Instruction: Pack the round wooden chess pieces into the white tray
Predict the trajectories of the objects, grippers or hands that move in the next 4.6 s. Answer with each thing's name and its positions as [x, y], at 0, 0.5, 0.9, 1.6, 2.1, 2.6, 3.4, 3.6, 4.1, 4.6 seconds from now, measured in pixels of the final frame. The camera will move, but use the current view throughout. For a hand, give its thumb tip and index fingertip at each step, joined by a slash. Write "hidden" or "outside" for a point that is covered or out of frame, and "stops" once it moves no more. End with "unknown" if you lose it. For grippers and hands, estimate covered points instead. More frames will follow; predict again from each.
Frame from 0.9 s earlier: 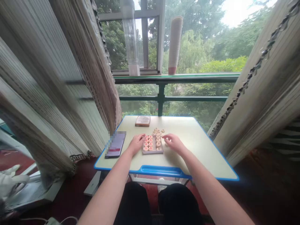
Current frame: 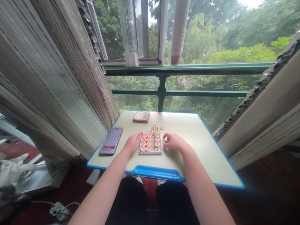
round wooden chess piece: [164, 141] [164, 137] [157, 146] [156, 146] [154, 146] [154, 145] [155, 147] [154, 147] hidden hidden
right hand: [166, 145]/[164, 141] [163, 142]/[162, 139] [156, 153]/[155, 147] [156, 152]/[154, 147] [153, 150]/[152, 148] [154, 150]/[153, 147] [156, 149]/[154, 150] [156, 149]/[153, 150] [152, 150]/[156, 152] [153, 149]/[156, 151]

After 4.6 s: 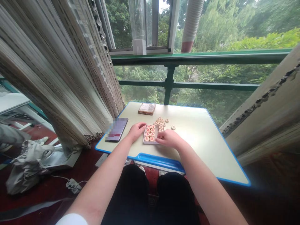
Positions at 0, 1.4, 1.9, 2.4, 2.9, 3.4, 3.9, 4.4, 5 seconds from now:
right hand: [157, 139]/[160, 141] [162, 135]/[158, 135] [159, 138]/[159, 138] [162, 133]/[161, 134] [163, 135]/[161, 135] [162, 135]/[160, 135] [163, 141]/[161, 138] [163, 141]/[163, 140] [159, 130]/[159, 130]

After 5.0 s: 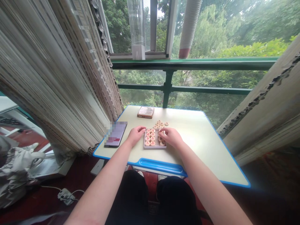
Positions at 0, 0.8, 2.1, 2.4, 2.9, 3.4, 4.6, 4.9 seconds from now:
round wooden chess piece: [166, 124] [166, 124] [166, 124] [166, 124] [161, 120] [160, 117] [157, 131] [157, 131]
left hand: [145, 130]/[146, 128] [145, 130]/[146, 128] [145, 130]/[147, 129] [147, 130]/[148, 129] [145, 116]/[146, 120] [146, 117]/[147, 122] [148, 120]/[148, 124] [150, 125]/[150, 125]
right hand: [160, 133]/[160, 133] [160, 139]/[159, 139] [171, 126]/[168, 124] [171, 127]/[167, 125] [161, 119]/[159, 120] [159, 118]/[159, 117] [157, 132]/[156, 131] [157, 132]/[157, 131]

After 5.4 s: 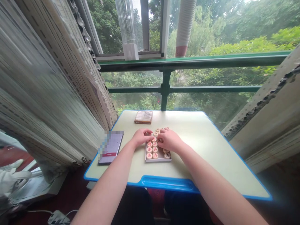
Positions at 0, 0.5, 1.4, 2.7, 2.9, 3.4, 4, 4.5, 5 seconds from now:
round wooden chess piece: hidden hidden [166, 132] [160, 137] [159, 139] stops
left hand: [154, 138]/[153, 133] [152, 134]/[152, 133] [151, 133]/[151, 134] stops
right hand: [159, 142]/[159, 141] [164, 132]/[163, 133] [167, 130]/[167, 130] [160, 139]/[158, 137] [161, 141]/[158, 140] [161, 141]/[159, 142] [164, 133]/[159, 133] [165, 132]/[166, 133] [165, 132]/[164, 133]

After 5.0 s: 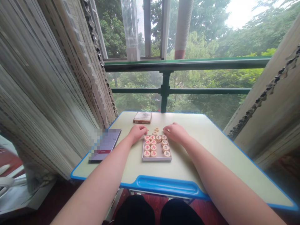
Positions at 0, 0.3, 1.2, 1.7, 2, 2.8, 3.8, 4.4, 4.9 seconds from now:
round wooden chess piece: [164, 131] [165, 131] [167, 129] [159, 140] [159, 142] [158, 142] [158, 143] stops
right hand: [165, 131]/[164, 132] [166, 130]/[163, 130] [167, 130]/[165, 129] [160, 142]/[159, 140] [160, 144]/[158, 142] [160, 145]/[158, 144] [160, 146]/[158, 145] [160, 142]/[158, 144] [170, 134]/[169, 133]

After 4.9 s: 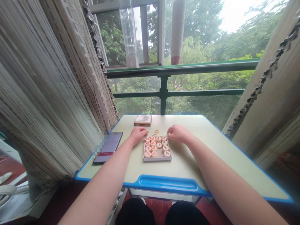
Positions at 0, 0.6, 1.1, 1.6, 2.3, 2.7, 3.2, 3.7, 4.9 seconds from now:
round wooden chess piece: hidden hidden [177, 138] [176, 136] [161, 139] [159, 143] [158, 143] [159, 144] hidden
round wooden chess piece: hidden [166, 130] [172, 131] [172, 131] [172, 131] [172, 131] [172, 131] [172, 131] [159, 143]
right hand: [170, 135]/[168, 134] [172, 138]/[165, 131] [179, 133]/[173, 131] [179, 139]/[174, 136] [164, 141]/[161, 137] [159, 146]/[158, 143] [159, 146]/[158, 143] [173, 131]/[171, 131] [159, 145]/[157, 141]

